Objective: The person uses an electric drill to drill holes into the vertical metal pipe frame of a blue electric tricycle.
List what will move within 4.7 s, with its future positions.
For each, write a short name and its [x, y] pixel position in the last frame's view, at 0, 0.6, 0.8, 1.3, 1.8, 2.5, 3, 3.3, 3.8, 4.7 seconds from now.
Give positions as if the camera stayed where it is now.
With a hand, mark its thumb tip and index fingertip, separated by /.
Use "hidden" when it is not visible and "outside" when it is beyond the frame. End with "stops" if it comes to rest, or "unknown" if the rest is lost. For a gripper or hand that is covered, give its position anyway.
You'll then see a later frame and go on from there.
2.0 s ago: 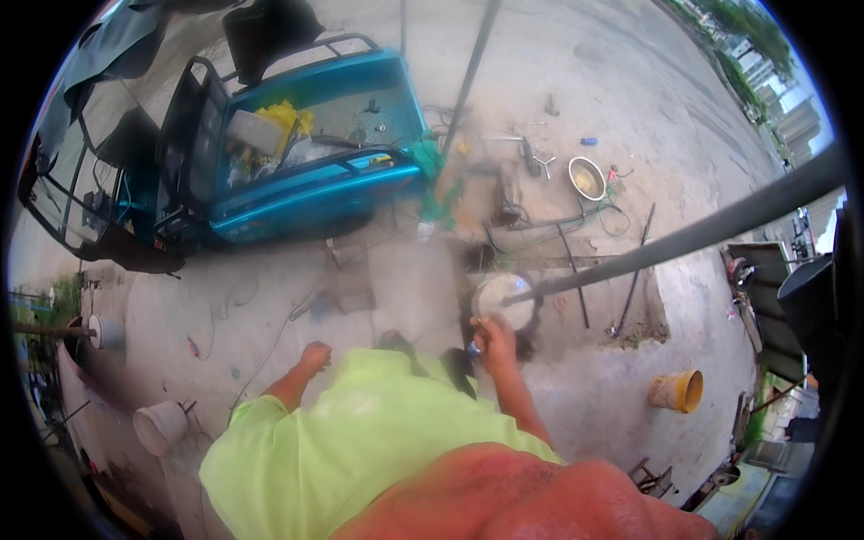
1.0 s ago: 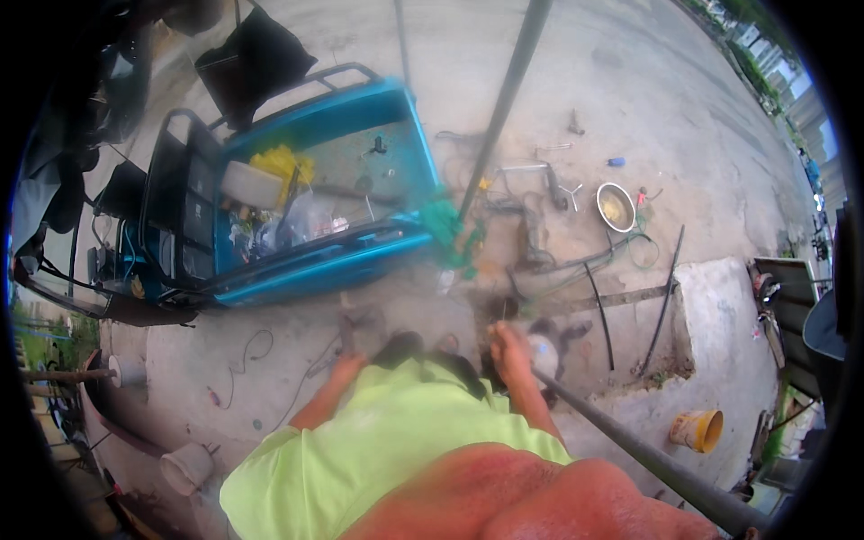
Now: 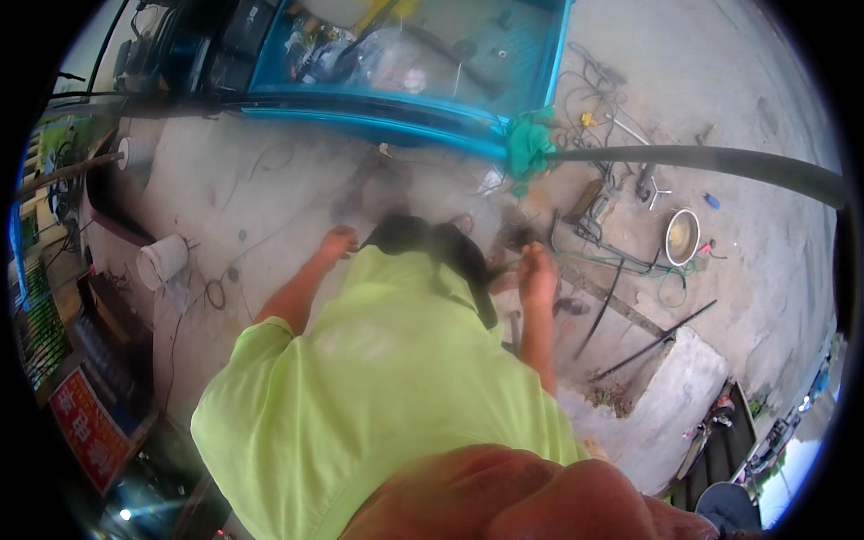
blue and grey electric drill: hidden hidden hidden [457, 108] [457, 108] [478, 62] outside outside hidden hidden
left hand: [354, 234]/[354, 233] [355, 184]/[357, 181] [371, 141]/[375, 139] [420, 77]/[416, 86] [451, 104]/[447, 113] [457, 65]/[456, 65] outside outside unknown
right hand: [537, 248]/[534, 246] [573, 228]/[570, 226] [523, 251]/[520, 252] [469, 269]/[466, 270] [455, 281]/[449, 280] [493, 240]/[490, 237] [548, 198]/[545, 195] [595, 191]/[592, 184] [754, 211]/[750, 180] [756, 297]/[764, 271]

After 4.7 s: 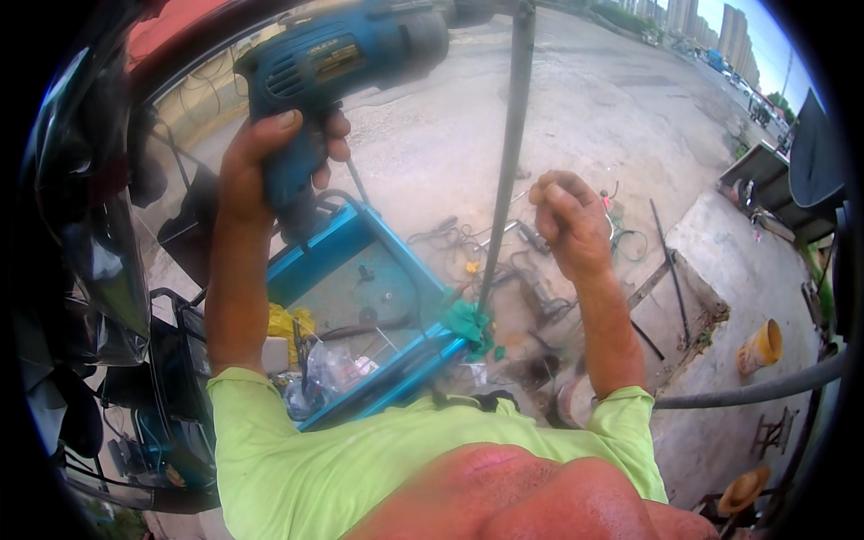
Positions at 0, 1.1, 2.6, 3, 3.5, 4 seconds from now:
blue and grey electric drill: [348, 51] [352, 60] [328, 131] [333, 98] [343, 71] [352, 70]
left hand: [284, 113]/[334, 93] [304, 123]/[343, 107] [284, 228]/[309, 176] [280, 181]/[317, 142] [287, 147]/[325, 110] [302, 145]/[331, 111]
right hand: [554, 189]/[542, 181] [545, 94]/[533, 87] [503, 43]/[480, 31] [494, 26]/[479, 17] [493, 15]/[484, 7] [497, 15]/[488, 8]

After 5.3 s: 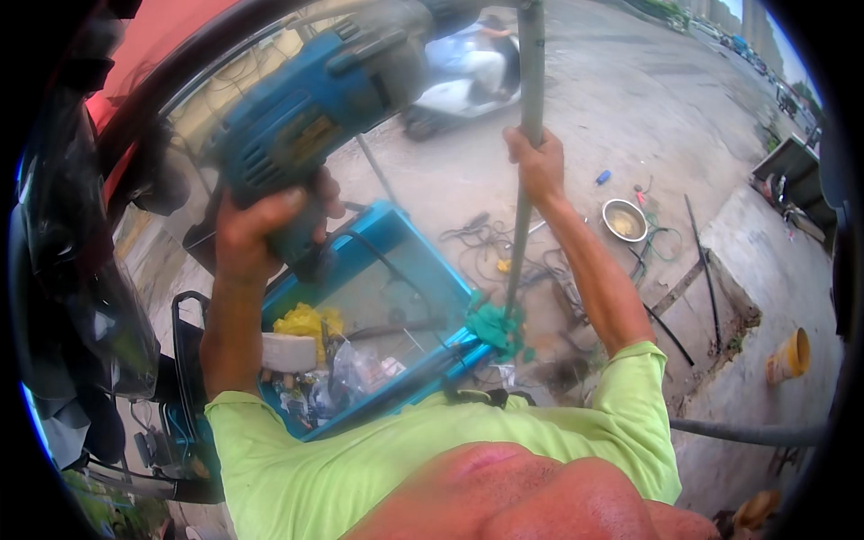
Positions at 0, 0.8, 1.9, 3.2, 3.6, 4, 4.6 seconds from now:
blue and grey electric drill: [328, 94] [329, 93] [315, 96] [316, 99] [316, 98] [311, 87] [356, 111]
left hand: [290, 193]/[317, 145] [294, 193]/[315, 144] [286, 198]/[306, 144] [292, 196]/[313, 144] [292, 196]/[314, 145] [288, 186]/[310, 144] [340, 197]/[363, 160]

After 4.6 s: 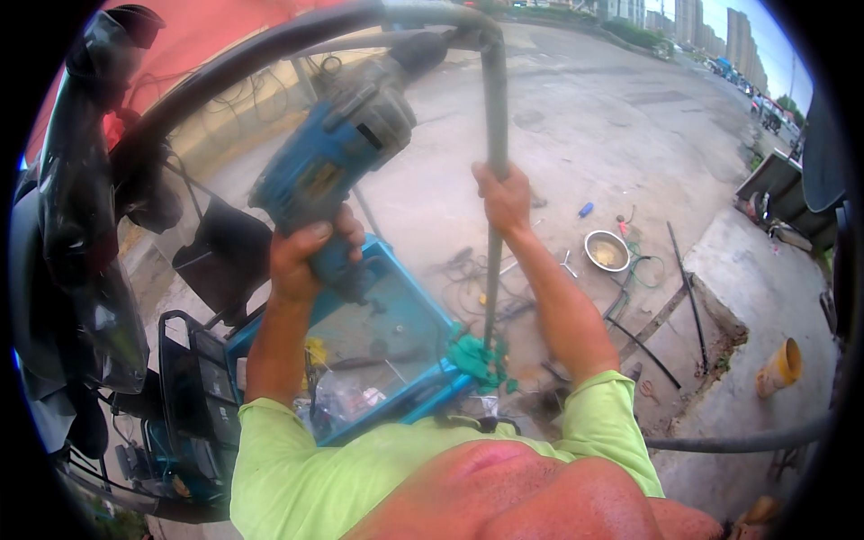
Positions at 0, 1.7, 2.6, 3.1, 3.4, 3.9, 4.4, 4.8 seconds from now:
blue and grey electric drill: [335, 148] [330, 184] [443, 376] [458, 434] [450, 449] [440, 449] [450, 447] [463, 413]
left hand: [318, 226]/[341, 194] [319, 272]/[357, 221] [420, 400]/[430, 390] [448, 445]/[447, 443] [447, 455]/[442, 456] [442, 451]/[436, 459] [442, 458]/[442, 457] [446, 433]/[452, 421]
right hand: [476, 163]/[480, 175] [498, 233]/[508, 223] [540, 478]/[539, 481] [542, 446]/[542, 450] [526, 434]/[530, 432] [519, 417]/[522, 416] [530, 434]/[530, 436] [553, 396]/[550, 398]

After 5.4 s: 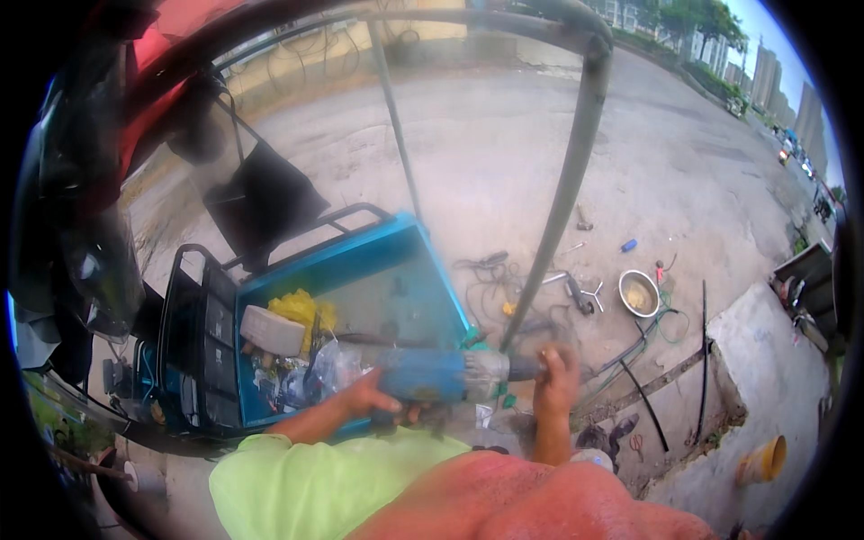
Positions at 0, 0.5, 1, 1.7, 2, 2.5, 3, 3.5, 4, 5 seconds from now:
blue and grey electric drill: [439, 375] [414, 358] [413, 344] [388, 284] [364, 215] [364, 162] [362, 123] [367, 121] [370, 121] [373, 116]
left hand: [397, 409]/[426, 384] [379, 398]/[406, 371] [372, 386]/[405, 353] [341, 350]/[379, 314] [311, 305]/[354, 256] [303, 258]/[347, 204] [303, 220]/[346, 168] [315, 218]/[353, 166] [320, 213]/[358, 165] [322, 206]/[356, 162]
right hand: [552, 350]/[552, 349] [543, 328]/[536, 326] [550, 303]/[538, 300] [547, 224]/[531, 213] [564, 128]/[539, 103] [561, 81]/[541, 58] [566, 54]/[548, 36] [570, 59]/[547, 47] [572, 58]/[550, 43] [550, 149]/[556, 176]

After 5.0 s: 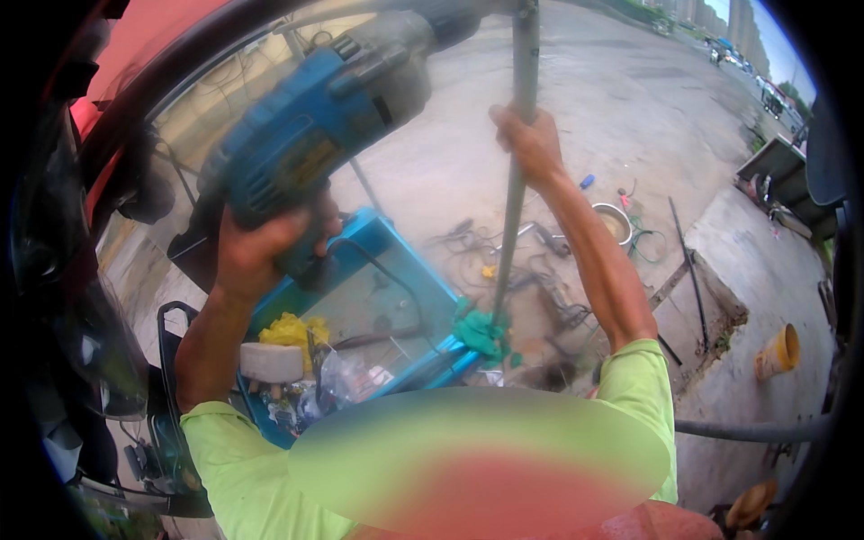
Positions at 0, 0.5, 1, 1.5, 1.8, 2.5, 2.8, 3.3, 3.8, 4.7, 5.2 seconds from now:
blue and grey electric drill: [324, 117] [322, 118] [323, 118] [445, 105] [490, 152] [477, 244] [515, 311] [544, 316] [550, 335] [553, 328] [551, 315]
left hand: [298, 216]/[316, 167] [304, 218]/[320, 174] [306, 217]/[320, 175] [389, 201]/[388, 155] [457, 222]/[461, 191] [441, 309]/[455, 282] [496, 343]/[500, 327] [543, 329]/[543, 330] [549, 345]/[548, 347] [554, 329]/[550, 336] [555, 319]/[550, 326]

